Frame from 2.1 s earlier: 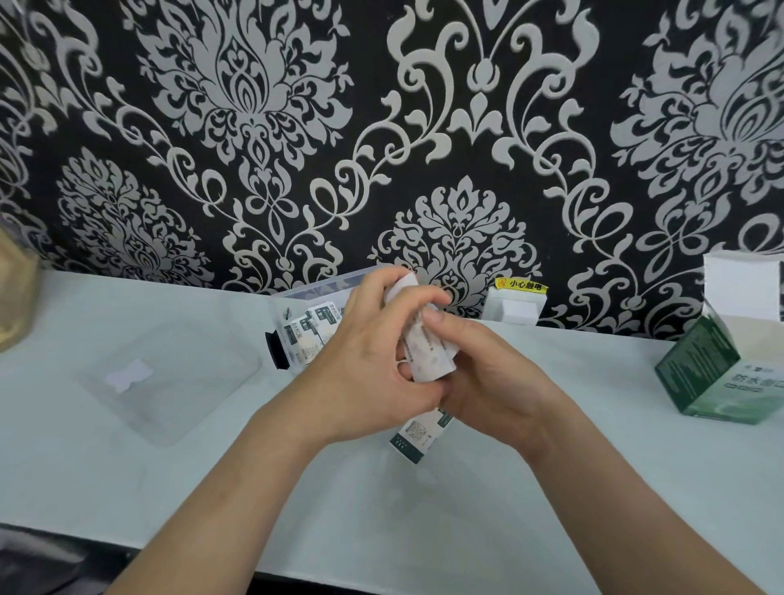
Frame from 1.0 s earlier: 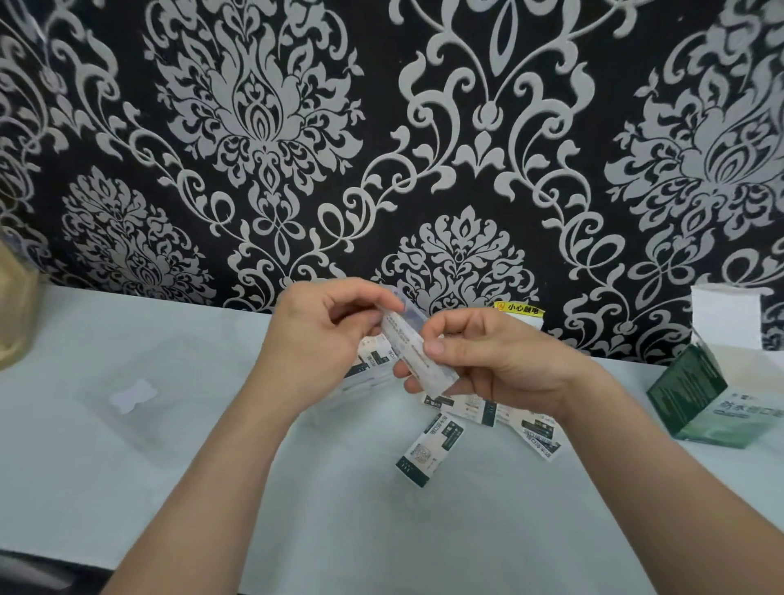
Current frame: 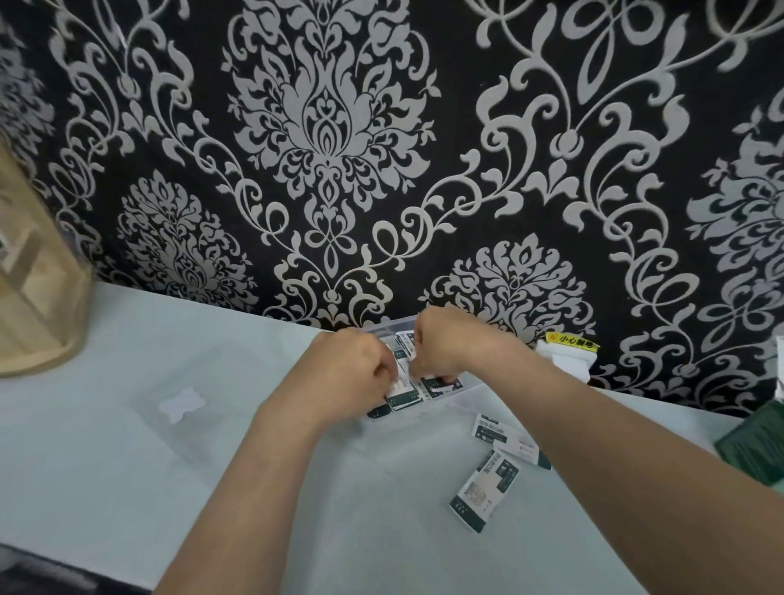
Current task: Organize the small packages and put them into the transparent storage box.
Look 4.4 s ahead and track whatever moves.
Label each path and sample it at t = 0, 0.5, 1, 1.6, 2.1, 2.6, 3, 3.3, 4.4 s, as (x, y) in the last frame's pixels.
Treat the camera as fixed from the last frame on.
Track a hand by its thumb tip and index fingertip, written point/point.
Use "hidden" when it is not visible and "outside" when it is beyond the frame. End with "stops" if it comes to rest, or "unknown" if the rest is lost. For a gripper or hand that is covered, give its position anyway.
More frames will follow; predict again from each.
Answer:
white and green bandage packet: (485, 491) (485, 491) (485, 491) (485, 491) (501, 482) (504, 478) (512, 483) (516, 490) hidden
white and green bandage packet: (507, 439) (507, 439) (507, 439) (507, 439) (510, 444) (514, 450) (510, 467) (516, 479) (583, 473)
small bunch of white and green bandage packets: (599, 481) (599, 481) (599, 481) (599, 481) (599, 481) (585, 450) (586, 453) (593, 466) (682, 414)
left hand: (375, 364)/(398, 377) (377, 364)/(398, 376) (382, 368)/(407, 377) (503, 474)/(490, 456) (492, 496)/(503, 449) (519, 446)/(495, 437) (545, 447)/(499, 437) (552, 459)/(501, 457) (625, 478)/(578, 440)
right hand: (415, 366)/(424, 356) (426, 365)/(422, 358) (428, 371)/(419, 352) (519, 394)/(519, 388) (515, 454)/(518, 431) (540, 451)/(544, 424) (566, 469)/(585, 447) (578, 479)/(590, 446) (685, 420)/(671, 405)

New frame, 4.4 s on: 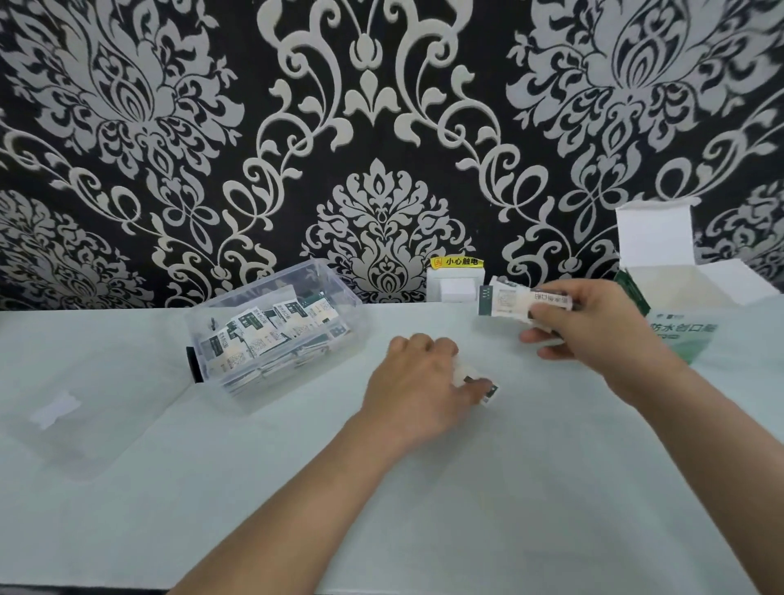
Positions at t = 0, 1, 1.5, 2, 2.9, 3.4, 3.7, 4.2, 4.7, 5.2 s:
white and green bandage packet: (475, 383) (479, 358) hidden hidden hidden hidden hidden hidden hidden hidden
small bunch of white and green bandage packets: (524, 303) (501, 350) (489, 344) (483, 370) (317, 271) (267, 267) (252, 267) (249, 301) (239, 329) (244, 318)
left hand: (484, 375)/(453, 352) (445, 331)/(465, 315) (449, 316)/(452, 284) (469, 368)/(459, 355) (388, 345)/(368, 202) (322, 284)/(322, 254) (281, 273)/(287, 255) (272, 326)/(309, 325) (272, 325)/(294, 327) (275, 326)/(304, 330)
right hand: (534, 308)/(521, 297) (498, 345)/(477, 337) (474, 342)/(452, 337) (460, 366)/(462, 364) (338, 286)/(330, 293) (310, 283)/(317, 283) (310, 297)/(321, 294) (289, 309)/(292, 293) (284, 306)/(290, 300) (297, 298)/(297, 311)

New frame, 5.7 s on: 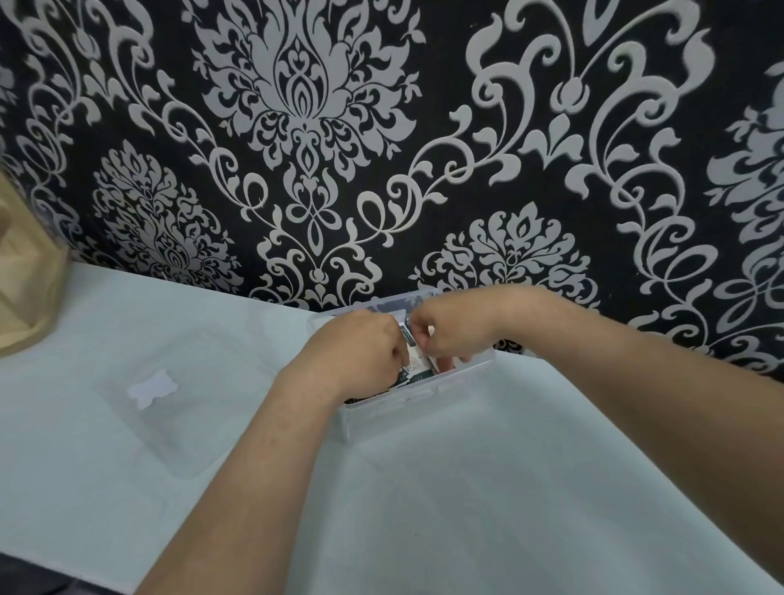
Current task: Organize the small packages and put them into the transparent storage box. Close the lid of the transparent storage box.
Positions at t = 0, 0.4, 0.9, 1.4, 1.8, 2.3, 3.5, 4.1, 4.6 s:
small bunch of white and green bandage packets: (415, 357) (388, 360) (385, 363) (360, 374) (360, 374) (360, 374) hidden hidden hidden
transparent lid with sticker: (192, 397) (192, 397) (192, 397) (192, 397) (193, 399) (181, 369) (405, 341) (414, 353) (411, 356)
transparent storage box with black latches: (404, 369) (404, 369) (404, 369) (404, 369) (404, 369) (404, 369) (404, 369) (414, 381) (411, 389)
left hand: (388, 353)/(407, 366) (352, 347)/(367, 361) (349, 346)/(372, 363) (246, 338)/(254, 307) (154, 375)/(177, 339) (104, 326)/(127, 312) (333, 322)/(323, 310) (356, 353)/(340, 330) (344, 343)/(346, 344)
right hand: (428, 342)/(428, 354) (406, 355)/(409, 358) (395, 364)/(400, 368) (343, 306)/(329, 323) (235, 414)/(230, 362) (257, 351)/(185, 305) (489, 331)/(499, 339) (479, 347)/(490, 344) (494, 345)/(480, 337)

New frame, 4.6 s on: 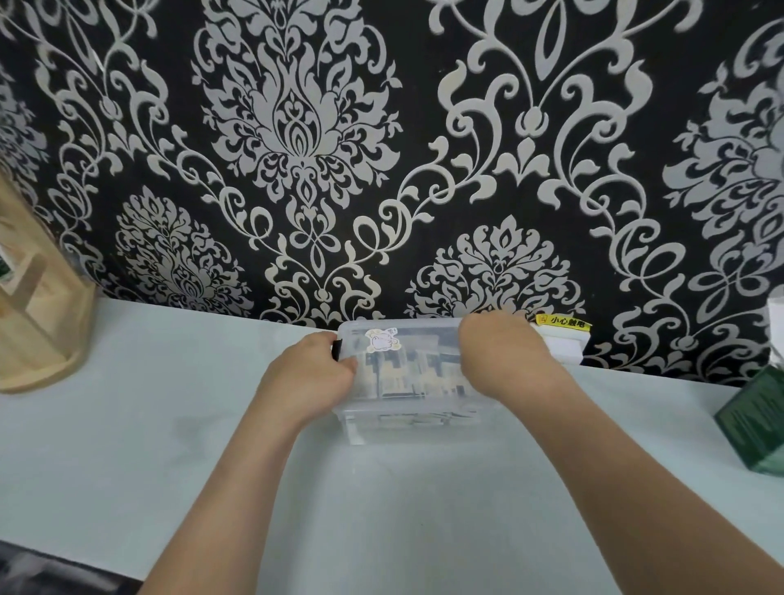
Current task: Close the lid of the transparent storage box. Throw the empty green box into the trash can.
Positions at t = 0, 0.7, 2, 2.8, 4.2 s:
transparent lid with sticker: (410, 362) (409, 365) (372, 359) (372, 359) hidden
transparent storage box with black latches: (410, 391) (411, 397) (386, 388) (386, 388) hidden
green cardboard bandage box: (755, 418) (755, 418) outside (637, 427) outside
left hand: (349, 354)/(350, 355) (341, 349)/(330, 340) outside/(743, 360) (645, 366)/(607, 360) outside
right hand: (484, 347)/(472, 341) (474, 339)/(466, 327) outside (704, 418)/(635, 347) outside

